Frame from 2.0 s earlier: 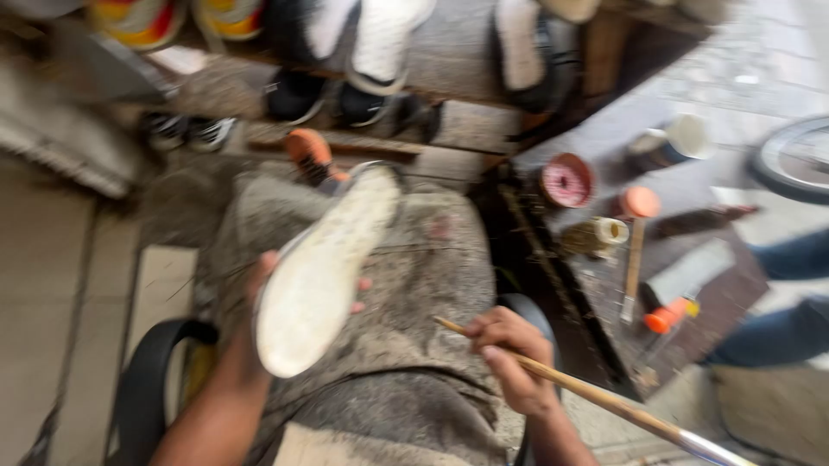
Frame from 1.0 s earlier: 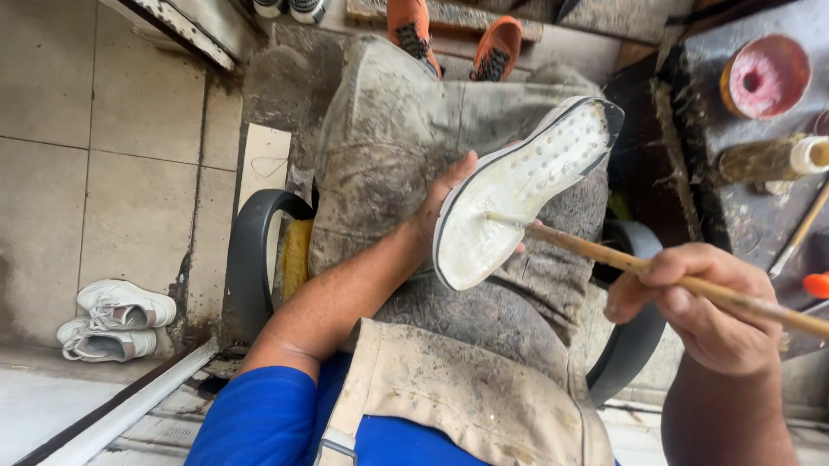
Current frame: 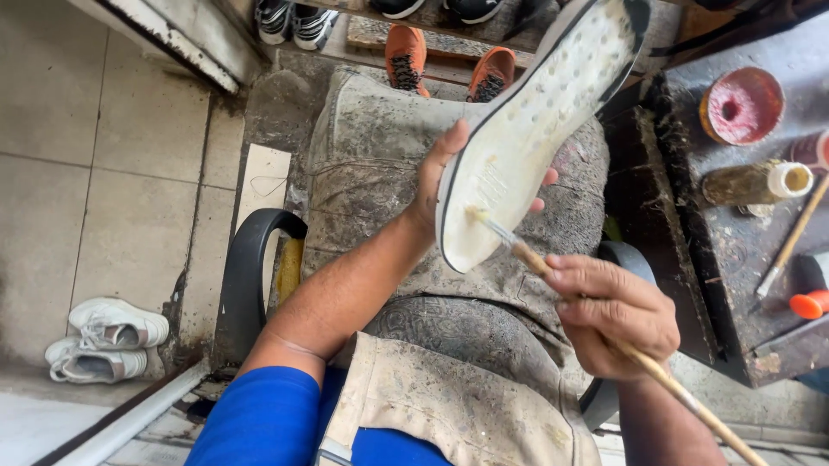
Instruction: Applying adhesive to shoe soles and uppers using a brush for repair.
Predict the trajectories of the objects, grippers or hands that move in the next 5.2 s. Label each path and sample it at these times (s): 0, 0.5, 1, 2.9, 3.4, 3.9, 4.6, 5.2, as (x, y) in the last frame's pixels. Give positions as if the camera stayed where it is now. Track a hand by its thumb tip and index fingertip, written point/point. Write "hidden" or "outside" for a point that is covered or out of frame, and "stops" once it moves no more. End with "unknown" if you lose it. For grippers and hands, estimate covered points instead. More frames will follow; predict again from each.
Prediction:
white shoe sole with black trim: (534, 129) (534, 181) (483, 290) hidden outside stops
white shoe sole with black trim: outside outside outside outside (504, 196) (512, 222) (529, 216) (562, 244)
long wooden-handled glue brush: (622, 343) (754, 284) (652, 298) outside outside outside outside (808, 289)
left hand: (459, 124)/(548, 138) (458, 166)/(536, 175) (422, 173)/(509, 204) outside (398, 242)/(409, 204) (453, 225)/(466, 222) (477, 209)/(514, 191) (492, 251)/(557, 224)
right hand: (566, 305)/(562, 316) (664, 252)/(664, 264) (605, 368)/(591, 280) outside outside outside outside (691, 207)/(709, 204)

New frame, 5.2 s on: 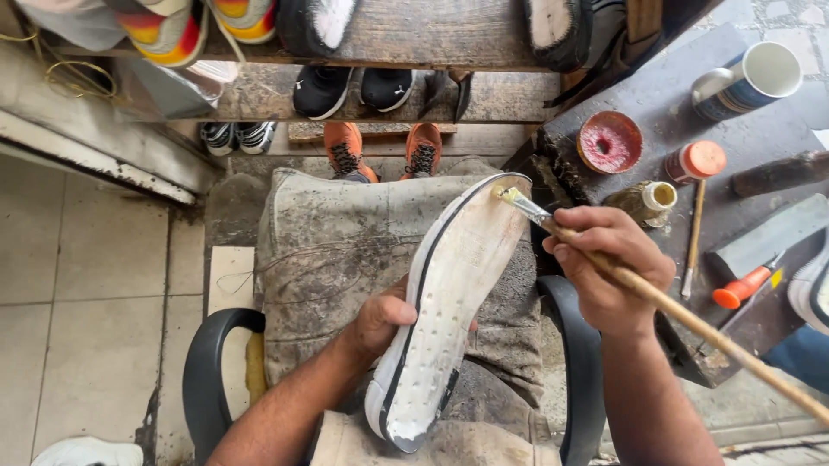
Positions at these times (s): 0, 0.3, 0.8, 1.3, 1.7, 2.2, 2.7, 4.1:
white shoe sole with black trim: (447, 308) (434, 317) (429, 316) (430, 325) (435, 331) (426, 329) (424, 334) (423, 340)
long wooden-handled glue brush: (661, 302) (621, 329) (584, 337) (607, 339) (663, 243) (650, 272) (637, 275) (624, 317)
left hand: (410, 320)/(471, 280) (393, 239)/(461, 223) (416, 250)/(464, 224) (422, 240)/(478, 223) (414, 249)/(491, 232) (408, 243)/(478, 221) (412, 237)/(460, 210) (407, 250)/(465, 227)
right hand: (561, 248)/(571, 244) (514, 273)/(525, 272) (520, 248)/(508, 264) (534, 248)/(520, 267) (575, 216)/(592, 218) (543, 223)/(547, 238) (525, 242)/(530, 257) (507, 256)/(516, 269)

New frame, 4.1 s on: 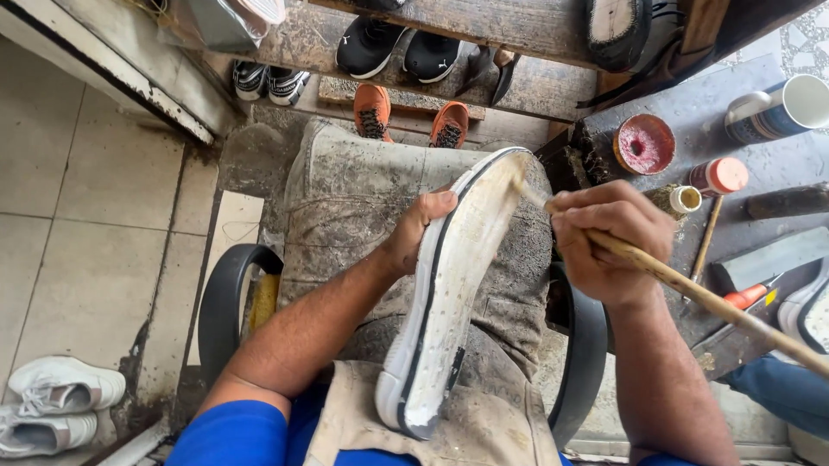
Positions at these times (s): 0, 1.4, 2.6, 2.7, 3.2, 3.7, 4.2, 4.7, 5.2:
white shoe sole with black trim: (453, 290) (450, 293) (453, 271) (455, 263) (466, 245) (477, 242) (497, 245) (492, 245) (481, 254)
long wooden-handled glue brush: (667, 276) (659, 224) outside outside outside (697, 260) (644, 297) (698, 267) (721, 291)
left hand: (454, 200)/(507, 191) (447, 209)/(501, 215) (430, 229)/(485, 258) (427, 225)/(487, 241) (412, 214)/(474, 207) (425, 210)/(481, 202) (442, 210)/(500, 192) (436, 218)/(491, 185) (433, 229)/(487, 211)
right hand: (560, 212)/(566, 225) (562, 223)/(569, 240) (760, 214)/(768, 208) (745, 203)/(744, 195) (783, 205)/(800, 201) (752, 257)/(717, 254) (533, 247)/(530, 264) (593, 189)/(602, 197) (558, 230)/(568, 228)

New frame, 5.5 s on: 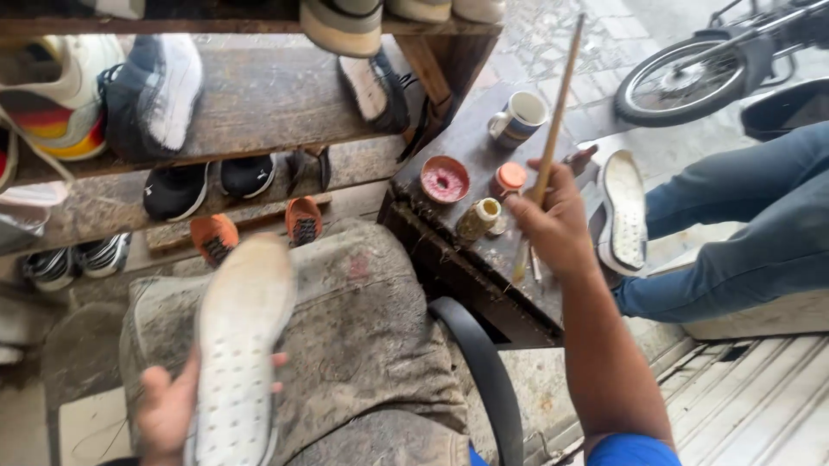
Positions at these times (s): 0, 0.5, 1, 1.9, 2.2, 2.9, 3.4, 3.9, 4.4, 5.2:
white shoe sole with black trim: (240, 356) (196, 334) (197, 337) (207, 340) (206, 341) (208, 341) (206, 336) (221, 348) (287, 336) (296, 348)
long wooden-handled glue brush: (549, 149) (752, 46) (740, 55) (670, 80) (588, 109) (677, 187) (711, 111) (667, 159) (601, 170) (605, 190)
left hand: (154, 376)/(247, 315) (157, 339)/(220, 342) (159, 336)/(216, 338) (109, 375)/(205, 315) (105, 377)/(205, 321) (110, 375)/(203, 318) (107, 373)/(201, 321) (138, 366)/(220, 313) (215, 349)/(283, 299) (228, 358)/(292, 304)
right hand: (509, 202)/(527, 170) (707, 59)/(726, 38) (694, 69)/(714, 54) (650, 87)/(642, 88) (564, 119)/(570, 102) (600, 245)/(616, 205) (670, 126)/(677, 109) (602, 151)/(605, 161) (519, 194)/(525, 188) (541, 192)/(555, 187)

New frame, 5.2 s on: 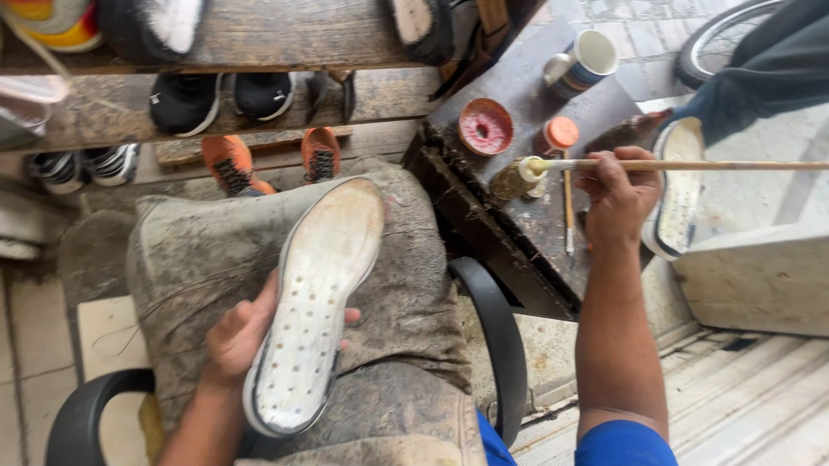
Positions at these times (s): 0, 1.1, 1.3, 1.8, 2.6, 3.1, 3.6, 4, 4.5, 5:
white shoe sole with black trim: (315, 303) (364, 305) (365, 282) (339, 321) (347, 309) (349, 277) (356, 294) (369, 312) (349, 291) (349, 278)
long wooden-handled glue brush: (680, 166) (485, 260) (448, 417) (525, 268) (504, 199) (442, 298) (543, 304) (692, 180) (684, 131) (668, 187)
left hand: (242, 309)/(312, 253) (276, 288)/(365, 246) (279, 262)/(355, 229) (251, 311)/(338, 247) (281, 360)/(336, 250) (293, 287)/(335, 241) (290, 296)/(352, 253) (300, 271)/(360, 290) (296, 380)/(266, 281) (319, 344)/(272, 265)
right hand: (601, 158)/(619, 154) (404, 246)/(418, 248) (341, 395)/(341, 404) (407, 224)/(427, 227) (437, 200)/(445, 206) (368, 306)/(381, 312) (390, 270)/(400, 266) (602, 173)/(606, 167) (561, 152)/(568, 146) (617, 160)/(621, 179)

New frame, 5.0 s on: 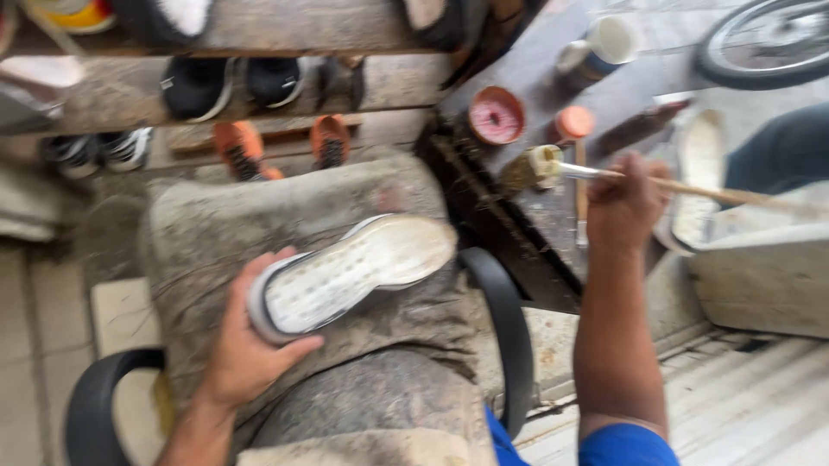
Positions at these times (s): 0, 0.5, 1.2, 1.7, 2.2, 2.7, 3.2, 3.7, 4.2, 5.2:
white shoe sole with black trim: (352, 274) (339, 258) (365, 319) (371, 323) (341, 327) (347, 331) (337, 329) (342, 344) (346, 342) (346, 320)
long wooden-handled glue brush: (686, 189) (474, 252) (476, 308) (511, 285) (521, 219) (503, 242) (467, 292) (474, 329) (492, 210) (663, 130)
left hand: (320, 340)/(275, 260) (329, 321)/(277, 232) (273, 173)/(306, 182) (278, 144)/(298, 170) (287, 179)/(320, 178) (306, 202)/(340, 188) (287, 209)/(321, 196) (288, 205)/(331, 205) (304, 211)/(347, 205) (328, 250)/(397, 294)
right hand: (633, 159)/(636, 179) (363, 246)/(381, 240) (350, 223)/(339, 250) (374, 202)/(364, 225) (379, 213)/(390, 244) (376, 231)/(380, 252) (380, 299)/(378, 316) (392, 232)/(393, 246) (373, 221)/(396, 220) (582, 147)/(580, 140)

